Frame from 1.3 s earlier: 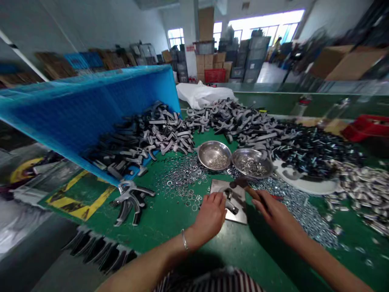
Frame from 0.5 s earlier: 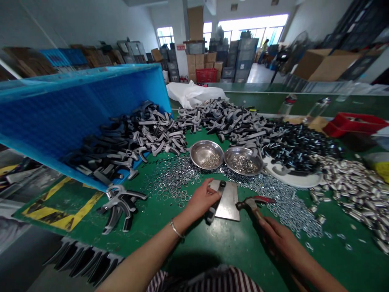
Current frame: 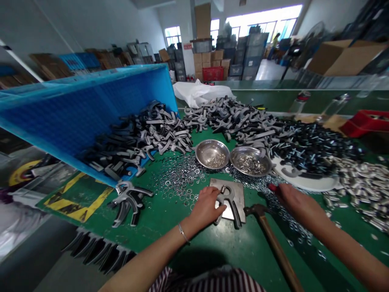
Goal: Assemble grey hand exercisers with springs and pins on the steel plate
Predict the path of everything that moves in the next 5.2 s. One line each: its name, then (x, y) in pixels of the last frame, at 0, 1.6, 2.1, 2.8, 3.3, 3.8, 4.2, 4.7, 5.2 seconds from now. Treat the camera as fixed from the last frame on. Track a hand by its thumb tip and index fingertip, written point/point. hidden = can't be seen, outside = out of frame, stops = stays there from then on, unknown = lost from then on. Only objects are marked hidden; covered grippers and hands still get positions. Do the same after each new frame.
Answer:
red-handled tool: (273, 188) (270, 180) hidden hidden hidden (274, 201) stops
left hand: (225, 207)/(223, 193) (218, 189)/(216, 179) (213, 156)/(212, 158) (212, 187)/(213, 186) (224, 195)/(222, 195) (220, 206)/(226, 196) (212, 203)/(225, 195) (210, 161)/(213, 162) (210, 159)/(212, 159)
right hand: (277, 196)/(277, 195) (267, 183)/(272, 187) (216, 161)/(217, 162) (213, 161)/(214, 156) (231, 177)/(231, 177) (238, 193)/(238, 196) (226, 196)/(225, 198) (236, 207)/(225, 200) (244, 212)/(226, 199)

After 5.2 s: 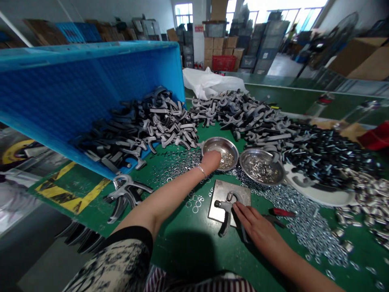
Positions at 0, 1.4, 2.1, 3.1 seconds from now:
wooden-handled claw hammer: (277, 221) (295, 239) (277, 232) (261, 208)
left hand: (217, 159)/(218, 159) (212, 197)/(212, 196) (234, 190)/(233, 193) (227, 209)/(224, 205)
right hand: (251, 222)/(232, 207) (284, 250)/(276, 248) (276, 235)/(266, 245) (267, 213)/(268, 221)

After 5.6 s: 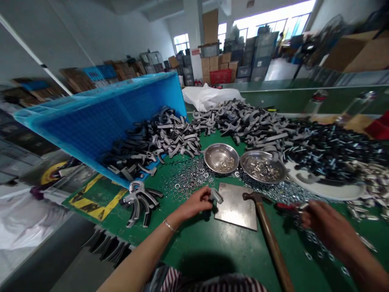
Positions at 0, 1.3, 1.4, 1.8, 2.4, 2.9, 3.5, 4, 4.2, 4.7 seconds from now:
grey slotted exerciser handle: (215, 197) (205, 212) (205, 215) (210, 227) (223, 215) (216, 236) (185, 206) (217, 205) (217, 207) (228, 208)
silver coil spring: (303, 208) (229, 220) (227, 223) (232, 232) (239, 219) (221, 223) (182, 198) (212, 196) (211, 197) (221, 198)
left hand: (209, 203)/(211, 194) (221, 213)/(222, 210) (223, 219)/(223, 214) (229, 234)/(228, 228) (224, 220)/(223, 206) (220, 249)/(221, 229) (187, 199)/(190, 205) (218, 198)/(220, 199) (218, 199)/(221, 201) (228, 200)/(230, 205)
right hand: (309, 200)/(306, 207) (232, 220)/(232, 223) (229, 222)/(230, 226) (235, 226)/(233, 230) (235, 219)/(238, 216) (217, 224)/(219, 223) (207, 183)/(209, 186) (223, 204)/(219, 204) (225, 210)/(224, 208) (269, 206)/(262, 197)

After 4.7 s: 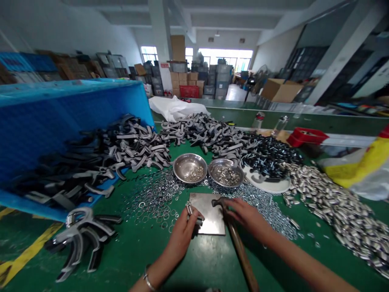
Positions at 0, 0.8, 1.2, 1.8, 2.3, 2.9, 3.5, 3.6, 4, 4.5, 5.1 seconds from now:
grey slotted exerciser handle: (196, 219) (200, 216) (196, 217) (197, 220) (193, 230) (188, 233) (187, 232) (186, 232) (189, 231) (196, 236) (197, 235)
silver coil spring: (189, 209) (191, 199) (186, 206) (193, 209) (189, 214) (184, 218) (183, 218) (182, 217) (187, 219) (196, 230) (195, 230)
black-knobbed adjustment screw: hidden (226, 198) (207, 219) (203, 222) (200, 234) (196, 238) (194, 234) (194, 233) (197, 234) (202, 236) hidden
left hand: (196, 210)/(199, 215) (197, 199)/(204, 205) (193, 207)/(199, 211) (199, 213)/(198, 217) (195, 219)/(197, 221) (190, 223)/(192, 225) (189, 222)/(188, 227) (187, 220)/(187, 225) (192, 225)/(191, 229) (200, 226)/(201, 227) (199, 226)/(201, 228)
right hand: (232, 209)/(226, 202) (236, 195)/(233, 188) (212, 223)/(211, 214) (206, 222)/(205, 232) (196, 242)/(201, 242) (193, 243)/(197, 246) (194, 235)/(193, 253) (191, 242)/(197, 237) (194, 239)/(198, 247) (203, 232)/(202, 259) (203, 234)/(202, 248)

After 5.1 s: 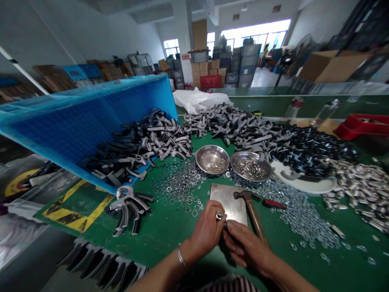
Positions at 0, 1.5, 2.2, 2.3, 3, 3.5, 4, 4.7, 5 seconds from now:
wooden-handled claw hammer: (256, 221) (278, 237) (274, 225) (280, 219) (274, 209) (277, 223) stops
grey slotted exerciser handle: (221, 221) (232, 205) (231, 205) (232, 206) (230, 205) (232, 201) (234, 202) (237, 203) (232, 241)
grey and black exerciser handle: hidden hidden hidden hidden hidden hidden (231, 135) (212, 144) (213, 237)
silver coil spring: (219, 216) (241, 203) (241, 203) (241, 203) (241, 203) (240, 202) (244, 199) (250, 195) (233, 211)
left hand: (224, 213)/(226, 215) (249, 167)/(248, 168) (236, 192)/(233, 195) (236, 193)/(233, 196) (236, 217)/(233, 183) (239, 204)/(232, 173) (226, 139)/(231, 139) (212, 134)/(210, 136) (216, 205)/(217, 211)
right hand: (228, 221)/(226, 234) (282, 246)/(277, 241) (269, 220)/(267, 221) (274, 219)/(271, 212) (272, 224)/(262, 200) (249, 213)/(244, 199) unknown

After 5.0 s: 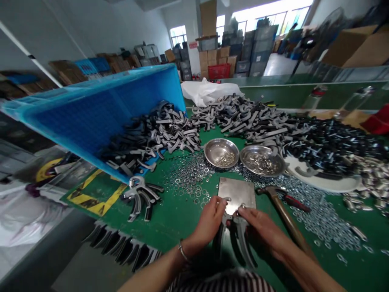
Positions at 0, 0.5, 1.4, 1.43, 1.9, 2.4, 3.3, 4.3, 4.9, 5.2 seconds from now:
wooden-handled claw hammer: (287, 221) (287, 221) (287, 221) (287, 221) (287, 221) (287, 221) (287, 221) (265, 201) (264, 203) (265, 208)
grey slotted exerciser handle: (241, 237) (240, 250) (243, 242) (243, 242) (240, 206) stops
grey and black exerciser handle: (221, 231) (222, 243) (235, 248) (236, 247) (229, 213) stops
silver coil spring: (243, 207) (238, 214) (246, 236) (247, 237) (241, 196) (241, 196) (241, 196) hidden hidden hidden
left hand: (225, 201)/(226, 206) (227, 207)/(228, 213) (237, 235)/(238, 232) (238, 237)/(240, 233) (246, 178)/(242, 177) (258, 162)/(258, 163) (234, 195)/(233, 197) (239, 199)/(236, 200) (233, 193)/(232, 197) (235, 195)/(232, 198)
right hand: (239, 208)/(236, 219) (235, 221)/(237, 225) (235, 235)/(230, 235) (236, 236)/(230, 236) (266, 169)/(265, 171) (261, 161)/(261, 161) (245, 190)/(246, 194) (267, 206)/(268, 211) (262, 204)/(265, 217) (264, 208)/(267, 222)

